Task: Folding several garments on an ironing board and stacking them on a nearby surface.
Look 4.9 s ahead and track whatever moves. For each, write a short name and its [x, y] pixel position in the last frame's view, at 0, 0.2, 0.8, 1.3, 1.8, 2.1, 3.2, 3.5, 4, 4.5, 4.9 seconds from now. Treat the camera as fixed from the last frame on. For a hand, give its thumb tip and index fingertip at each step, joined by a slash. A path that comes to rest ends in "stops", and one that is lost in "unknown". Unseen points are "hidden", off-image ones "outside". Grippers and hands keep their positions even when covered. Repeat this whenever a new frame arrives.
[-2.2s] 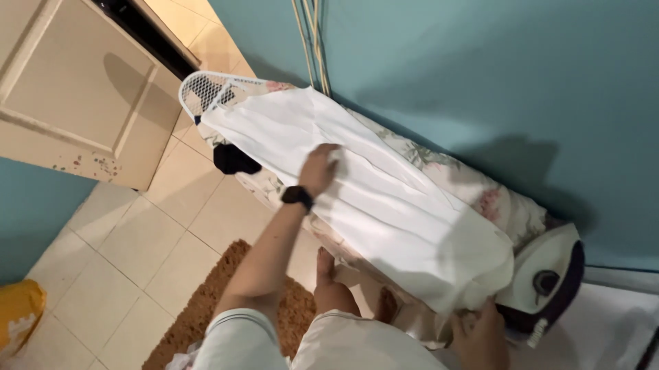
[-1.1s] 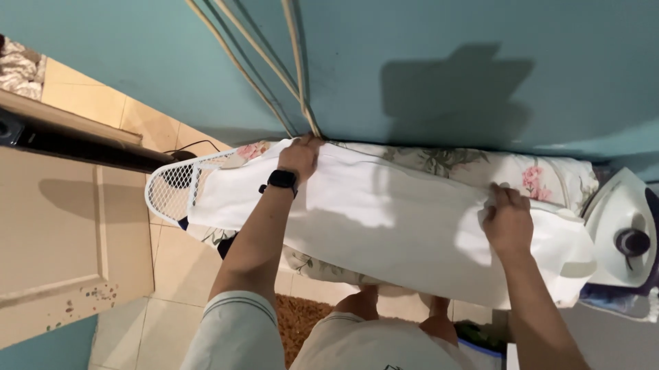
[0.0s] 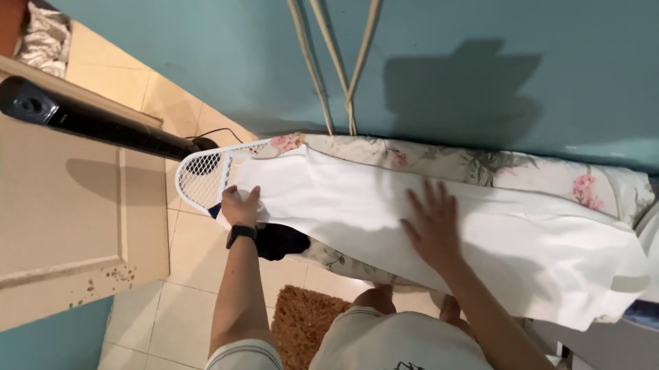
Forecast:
white garment: [432, 228] [438, 227] [503, 239] [506, 245] [505, 244] [539, 256] [539, 253] [508, 236] [492, 248] [485, 256] [450, 308]
left hand: [258, 189]/[234, 188] [249, 184]/[243, 177] [526, 294]/[546, 265] [408, 226]/[383, 207] [405, 226]/[397, 214] [463, 257]/[461, 223] [555, 268]/[549, 233] [469, 225]/[478, 238] [469, 258]/[467, 258] [485, 288]/[453, 289] [413, 355]/[412, 339]
right hand: [403, 220]/[410, 191] [386, 227]/[393, 197] [566, 245]/[521, 227] [501, 266]/[497, 252] [535, 284]/[529, 274] [523, 281]/[517, 272] [575, 292]/[576, 278] [476, 271]/[486, 256] [515, 213]/[531, 201] [488, 217]/[498, 192] [462, 258]/[447, 246]

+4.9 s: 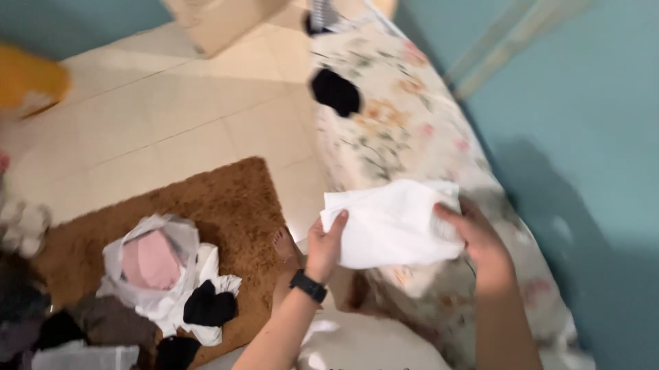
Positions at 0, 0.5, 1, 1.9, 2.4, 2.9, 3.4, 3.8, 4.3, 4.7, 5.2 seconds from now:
white garment: [391, 223] [144, 170] [3, 104] outside outside outside outside outside outside stops
left hand: [341, 212]/[347, 211] [65, 191]/[83, 188] outside outside outside outside outside outside outside outside outside
right hand: [437, 207]/[432, 199] [155, 121]/[162, 125] outside outside outside outside outside outside outside outside outside

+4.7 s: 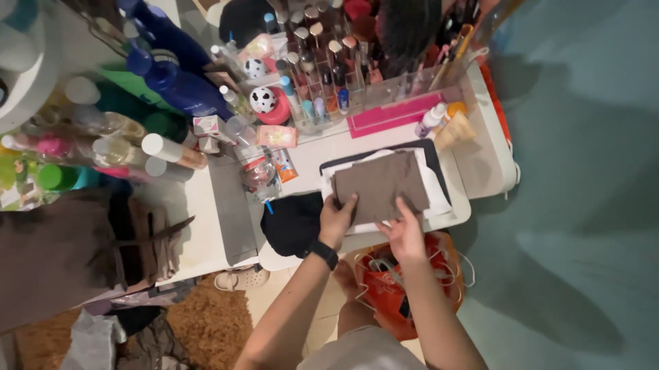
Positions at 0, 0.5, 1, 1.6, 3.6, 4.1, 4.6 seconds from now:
small folded brown cloth: [380, 187] [367, 188] [367, 188] hidden hidden hidden hidden
left hand: [359, 198]/[347, 194] [340, 205]/[311, 193] outside outside unknown
right hand: [400, 201]/[395, 194] [411, 201]/[434, 190] outside outside outside outside outside

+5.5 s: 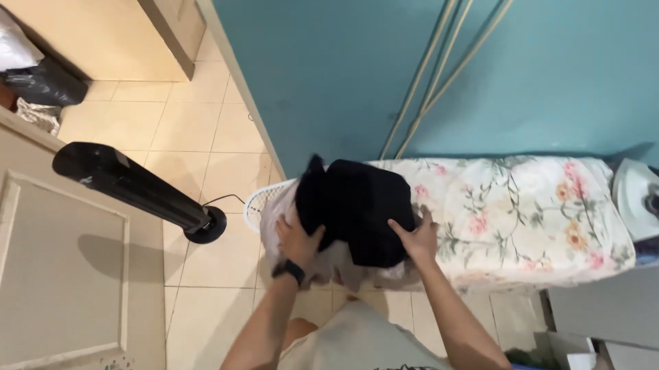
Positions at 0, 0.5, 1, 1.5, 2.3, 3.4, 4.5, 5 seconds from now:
long black garment: [371, 211] [379, 200] [461, 186] [500, 201] [513, 206] [567, 199] [601, 200] [590, 208]
black sports bra: [317, 206] [320, 202] [334, 197] [356, 193] stops
left hand: [322, 229]/[291, 208] [333, 222]/[296, 194] [370, 199]/[358, 174] [448, 215]/[426, 214] [453, 214]/[421, 214] [559, 202]/[538, 183] [619, 188]/[604, 171] [619, 187]/[589, 172]
right hand: [393, 224]/[422, 204] [338, 216]/[344, 178] [513, 171]/[495, 164] [584, 213]/[578, 209] [534, 194]/[551, 165] [545, 195]/[526, 195] [592, 229]/[569, 222] [601, 232]/[579, 236]

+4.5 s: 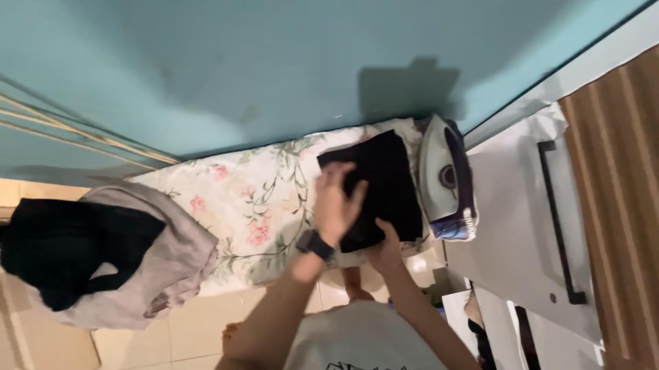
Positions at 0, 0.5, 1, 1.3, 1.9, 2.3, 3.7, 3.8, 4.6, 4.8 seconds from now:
long black garment: [373, 190] [371, 195] [158, 326] outside outside outside outside outside outside outside
left hand: [368, 185]/[353, 165] [374, 180]/[367, 153] [111, 369]/[131, 334] outside outside outside outside outside outside outside
right hand: [378, 218]/[364, 209] [390, 219]/[381, 220] [210, 249]/[197, 261] outside outside outside outside outside outside outside

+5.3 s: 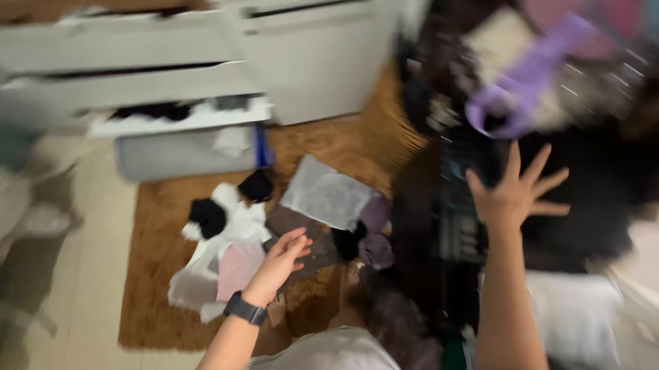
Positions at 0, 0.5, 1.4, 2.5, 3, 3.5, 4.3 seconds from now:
left hand: [298, 238]/[303, 230] [91, 354]/[100, 337] outside outside outside outside outside
right hand: [466, 176]/[510, 145] [165, 267]/[151, 237] outside outside outside outside outside

